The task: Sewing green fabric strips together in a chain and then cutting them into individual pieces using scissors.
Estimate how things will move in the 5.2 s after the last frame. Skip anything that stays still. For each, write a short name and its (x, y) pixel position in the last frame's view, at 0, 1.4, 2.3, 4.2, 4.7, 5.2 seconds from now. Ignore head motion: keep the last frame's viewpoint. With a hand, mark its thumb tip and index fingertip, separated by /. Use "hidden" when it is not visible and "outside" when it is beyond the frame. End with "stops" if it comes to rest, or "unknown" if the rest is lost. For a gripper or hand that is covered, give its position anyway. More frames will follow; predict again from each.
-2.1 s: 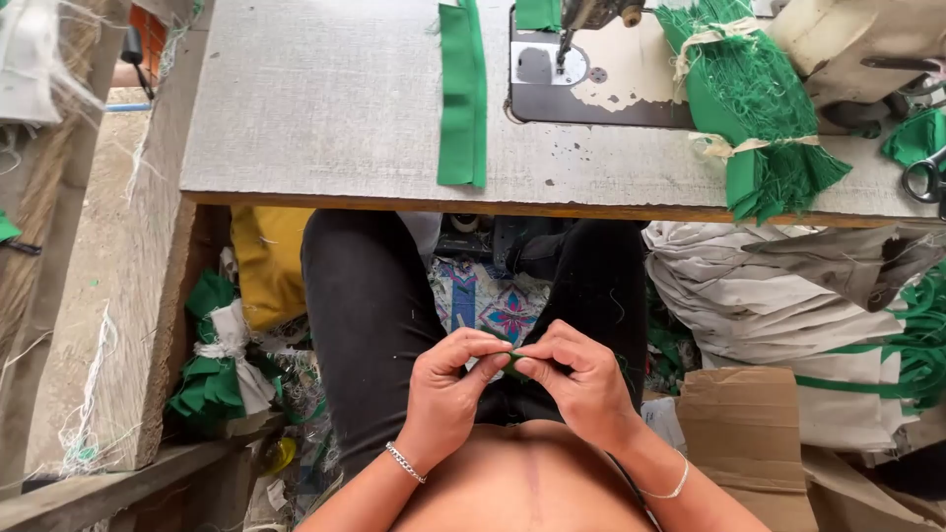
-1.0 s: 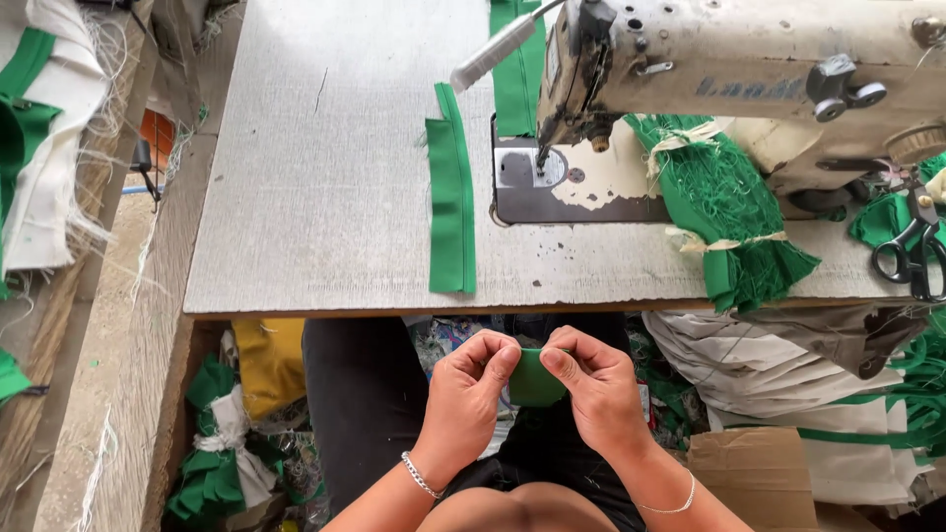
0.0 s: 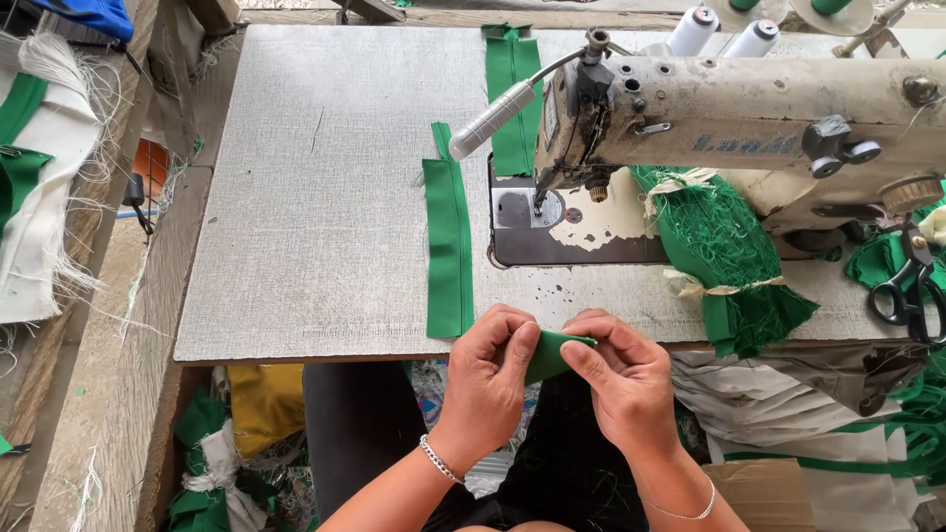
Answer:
plain green fabric strip: (550, 356) (550, 371) (558, 388) (501, 306) (522, 321) (539, 341)
green strip with zipper: (448, 241) (448, 241) (448, 241) (482, 312) (507, 318) (525, 296)
left hand: (532, 325)/(535, 350) (541, 351)/(543, 350) (557, 372)/(547, 367) (485, 284)/(489, 285) (507, 299)/(514, 295) (532, 306)/(534, 307)
right hand: (569, 347)/(569, 341) (564, 354)/(559, 353) (569, 375)/(573, 380) unknown

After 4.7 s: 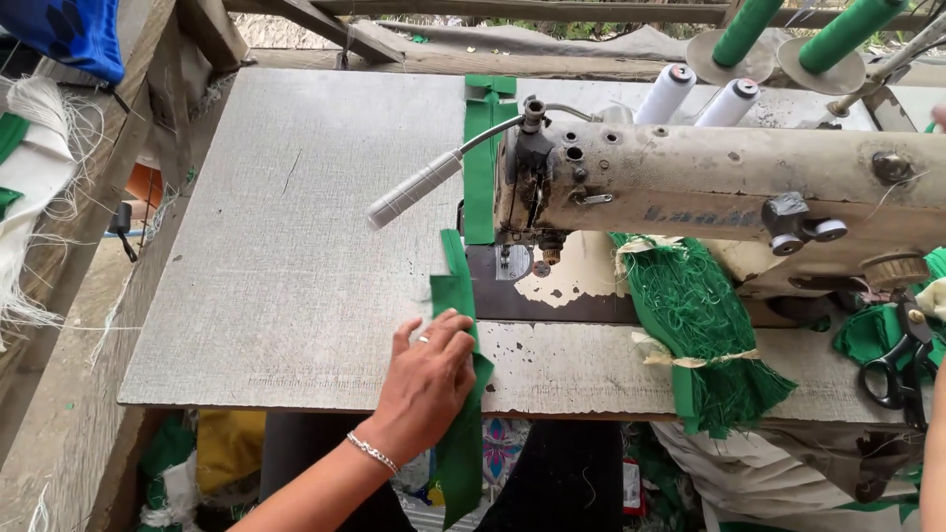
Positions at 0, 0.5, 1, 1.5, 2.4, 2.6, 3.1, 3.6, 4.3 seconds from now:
plain green fabric strip: (476, 384) (490, 408) (490, 424) (548, 530) (514, 361) (512, 360) (520, 361) (511, 347) (505, 372)
green strip with zipper: (458, 381) (466, 363) (464, 367) (464, 373) (457, 340) (453, 330) (457, 327) (459, 327) (458, 335)
left hand: (462, 360)/(469, 356) (485, 370)/(488, 371) (488, 371)/(491, 374) (483, 369)/(492, 325) (476, 375)/(478, 319) (477, 374)/(478, 318) (482, 366)/(487, 314) (487, 368)/(491, 311) (487, 373)/(484, 317)

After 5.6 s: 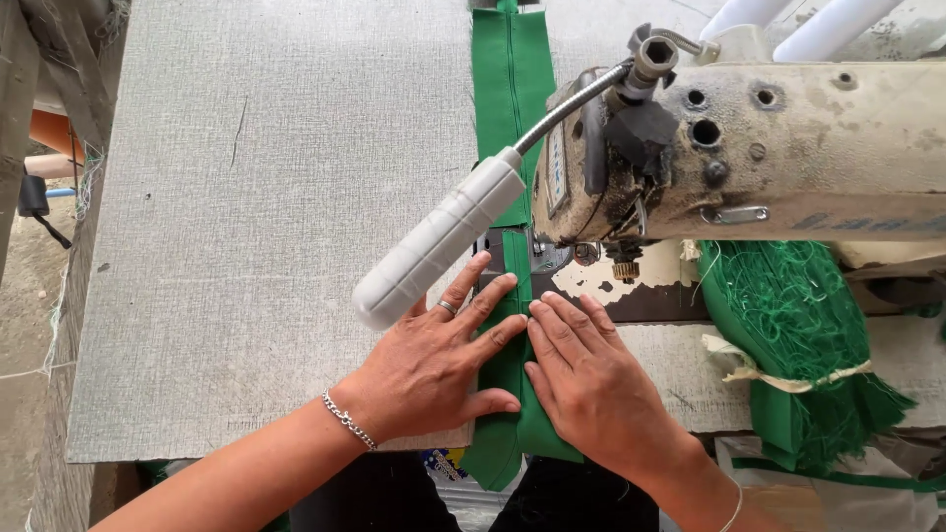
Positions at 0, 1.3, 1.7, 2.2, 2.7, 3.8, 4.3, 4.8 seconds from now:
plain green fabric strip: (538, 396) (557, 371) (548, 377) (547, 376) (549, 375) (566, 362) stops
green strip with zipper: (504, 369) (510, 365) (511, 374) (508, 371) (511, 374) (516, 358) stops
left hand: (523, 407)/(517, 319) (536, 347)/(538, 265) (532, 345)/(532, 263) (533, 353)/(525, 253) (517, 309)/(530, 259) (535, 338)/(535, 257) (537, 335)/(542, 252) (536, 351)/(541, 269)
right hand: (524, 365)/(525, 319) (544, 305)/(539, 261) (544, 304)/(539, 263) (543, 304)/(541, 271) (552, 308)/(553, 293) (911, 298)/outside (899, 301)/(910, 290) (897, 299)/(916, 300)

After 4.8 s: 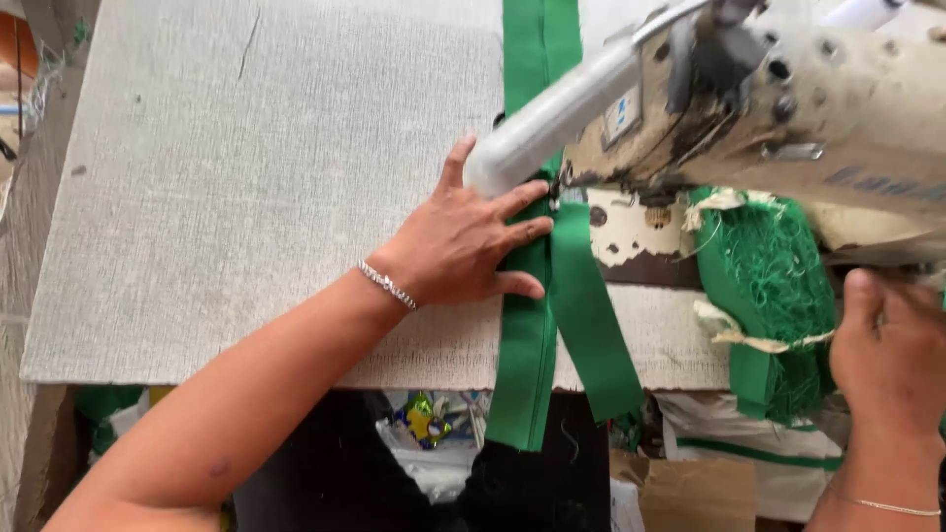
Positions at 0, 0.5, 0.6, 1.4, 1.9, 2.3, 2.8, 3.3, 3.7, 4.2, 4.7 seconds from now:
plain green fabric strip: (587, 310) (583, 315) (583, 337) (648, 392) (604, 353) (604, 345) (590, 333) (594, 314) (589, 265) (584, 243) (584, 228)
green strip with zipper: (525, 310) (525, 308) (528, 323) (558, 358) (541, 347) (524, 320) (523, 313) (529, 306) (529, 254) (530, 226) (532, 208)
chain of sewn green strips: (541, 47) (541, 47) (541, 47) (541, 47) (541, 47) (541, 47) (541, 47) (541, 47) outside outside outside
left hand: (547, 300)/(553, 224) (544, 291)/(546, 221) (547, 294)/(551, 239) (610, 452)/(617, 428) (579, 352)/(576, 328) (538, 316)/(542, 257) (536, 320)/(546, 252) (540, 314)/(551, 253) (545, 308)/(543, 254) (534, 326)/(541, 284) (535, 324)/(541, 286)
right hand: (862, 279)/(874, 283) (566, 350)/(600, 322) (560, 377)/(595, 328) (610, 413)/(628, 304) (590, 396)/(564, 367) (577, 379)/(561, 376) (572, 386)/(550, 375) (576, 383)/(555, 367) (555, 343)/(545, 321) (561, 310)/(551, 300) (560, 301)/(547, 294)

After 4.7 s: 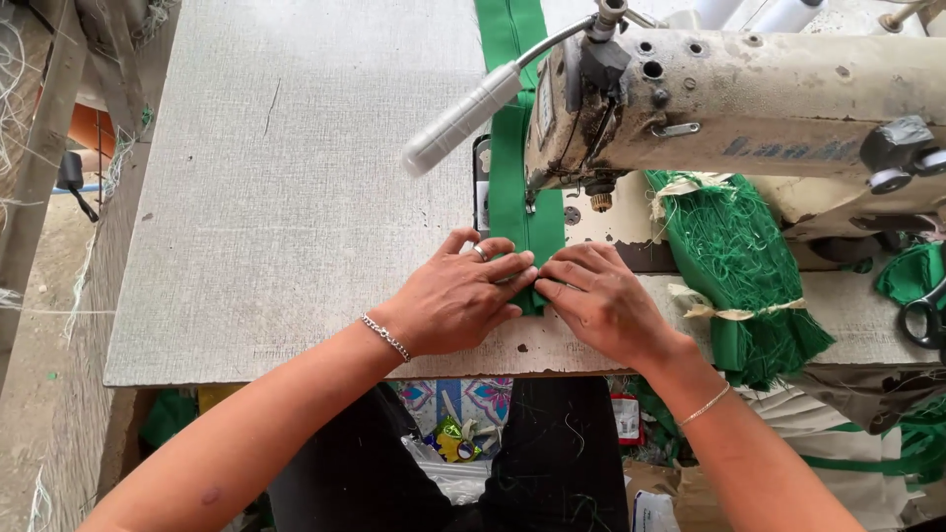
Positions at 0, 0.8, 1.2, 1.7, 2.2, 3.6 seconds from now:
plain green fabric strip: (548, 219) (547, 219) (548, 215) (521, 151) (522, 97) (525, 101)
green strip with zipper: (510, 211) (508, 207) (509, 201) (502, 149) (495, 88) (501, 101)
chain of sewn green strips: (511, 33) (513, 39) (514, 40) (536, 29) outside outside
left hand: (522, 311)/(526, 279) (517, 312)/(524, 280) (525, 314)/(524, 290) (523, 271)/(525, 231) (530, 176)/(546, 156) (527, 179)/(528, 150)
right hand: (545, 291)/(533, 286) (558, 299)/(535, 288) (561, 299)/(537, 290) (568, 249)/(536, 223) (556, 242)/(531, 209) (793, 274)/(804, 248)

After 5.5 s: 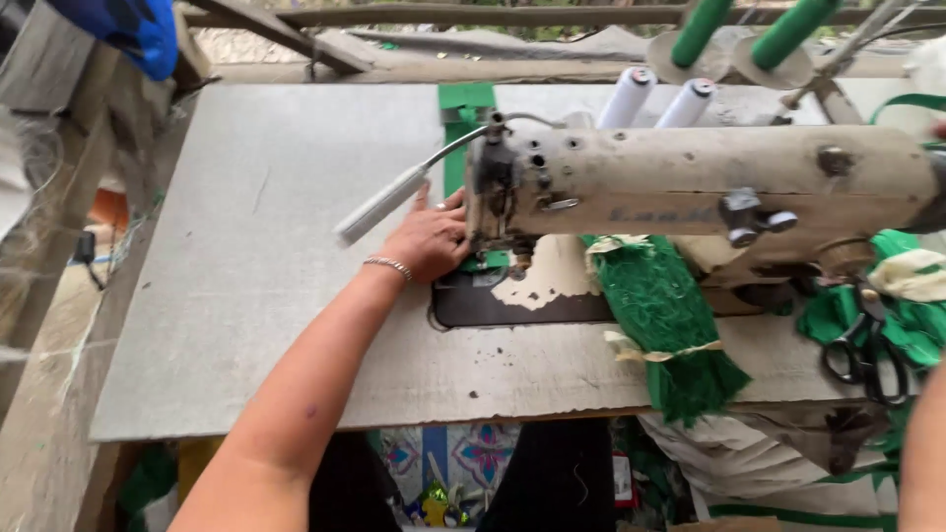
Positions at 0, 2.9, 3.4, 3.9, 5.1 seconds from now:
plain green fabric strip: (476, 185) outside (263, 529) outside outside
green strip with zipper: (455, 177) outside outside outside outside
chain of sewn green strips: (466, 98) (466, 98) (327, 283) (319, 320) (306, 432)
black-handled scissors: (866, 349) outside (425, 526) outside outside
left hand: (471, 241)/(481, 234) outside (257, 440)/(205, 434) (249, 517)/(237, 518) outside
right hand: (910, 137)/(879, 150) outside/(464, 528) outside/(489, 485) outside/(484, 500) outside

